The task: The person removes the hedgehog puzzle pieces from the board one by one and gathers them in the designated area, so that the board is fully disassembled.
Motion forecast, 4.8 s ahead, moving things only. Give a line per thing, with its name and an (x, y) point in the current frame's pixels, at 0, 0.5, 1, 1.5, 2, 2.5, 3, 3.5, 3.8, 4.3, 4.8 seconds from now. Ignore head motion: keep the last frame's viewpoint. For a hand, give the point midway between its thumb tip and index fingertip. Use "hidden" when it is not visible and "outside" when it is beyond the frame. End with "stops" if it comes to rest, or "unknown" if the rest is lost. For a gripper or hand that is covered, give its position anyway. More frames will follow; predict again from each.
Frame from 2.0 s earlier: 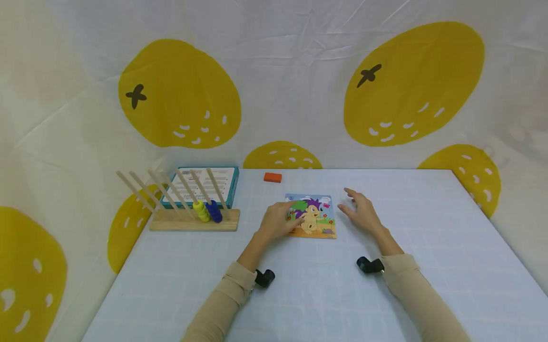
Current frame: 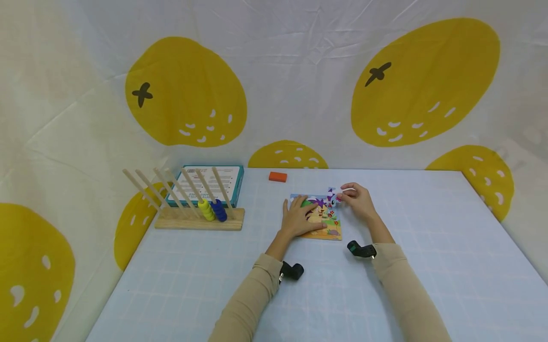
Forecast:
puzzle piece with cloud and pink butterfly: (334, 195) (374, 197) (388, 200) (383, 200) (383, 201) (383, 199) (388, 198) stops
right hand: (341, 193) (379, 194) (394, 196) (389, 195) (383, 200) (385, 199) (391, 197) (394, 194) (375, 192) (328, 210) (327, 207)

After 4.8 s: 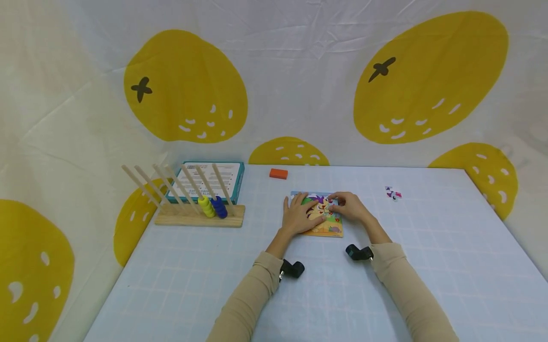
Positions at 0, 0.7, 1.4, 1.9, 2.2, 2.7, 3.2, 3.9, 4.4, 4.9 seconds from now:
puzzle piece with hedgehog face and flower: (328, 208) (355, 194) (380, 187) (381, 188) (370, 190) stops
right hand: (328, 204) (357, 193) (391, 184) (390, 185) (378, 187) (380, 191) (382, 193) (335, 204) (331, 208) (327, 203)

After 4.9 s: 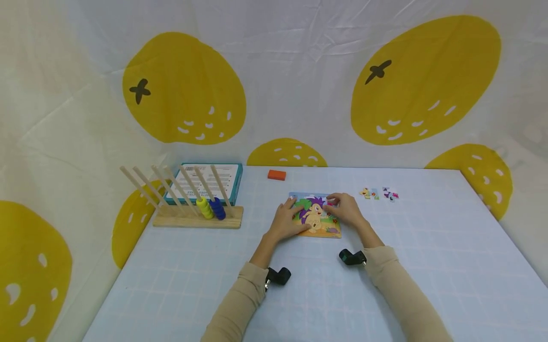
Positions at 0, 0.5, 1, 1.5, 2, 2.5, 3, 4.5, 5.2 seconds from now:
puzzle piece with hedgehog face and flower: (369, 194) (369, 194) (368, 192) (373, 203) (395, 214) (396, 212) hidden (394, 213) (394, 213)
right hand: (325, 204) (311, 201) (363, 190) (370, 203) (395, 213) (399, 210) (384, 199) (308, 202) (308, 198)

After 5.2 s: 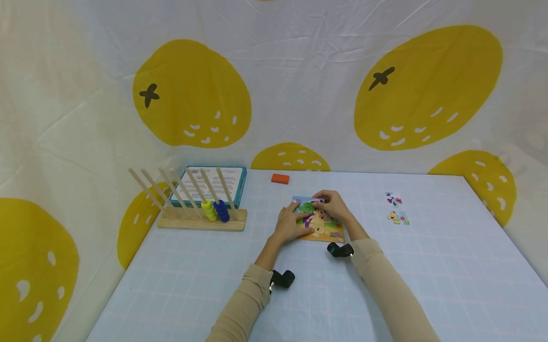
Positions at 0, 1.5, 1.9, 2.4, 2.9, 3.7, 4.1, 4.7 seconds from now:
puzzle piece with purple spikes and green leaf: (315, 203) (360, 193) (369, 195) stops
right hand: (312, 202) (361, 190) (372, 194) (376, 190) (378, 191) (327, 195) (304, 203) (302, 206)

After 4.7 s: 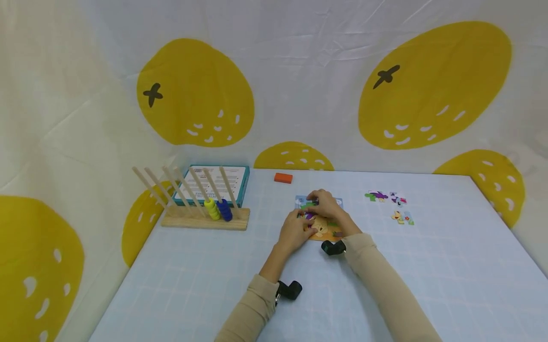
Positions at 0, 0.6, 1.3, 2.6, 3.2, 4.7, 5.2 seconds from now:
puzzle piece with blue sky and green leaf: (303, 202) (304, 202) (356, 191) (355, 192) stops
right hand: (305, 206) (309, 201) (357, 184) (353, 191) (357, 192) (332, 220) (331, 224)

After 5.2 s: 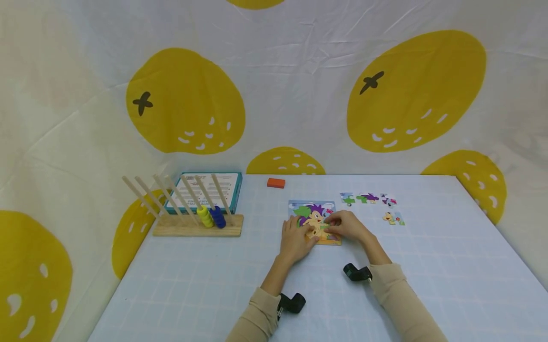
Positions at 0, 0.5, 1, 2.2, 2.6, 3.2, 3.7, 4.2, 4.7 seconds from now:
puzzle piece with beige hedgehog body: (313, 222) (313, 222) (314, 222) (314, 222) (313, 221) (354, 212) (375, 218) stops
right hand: (324, 227) (310, 217) (312, 220) (318, 224) (318, 217) (358, 208) (378, 214) (376, 223) (376, 222)

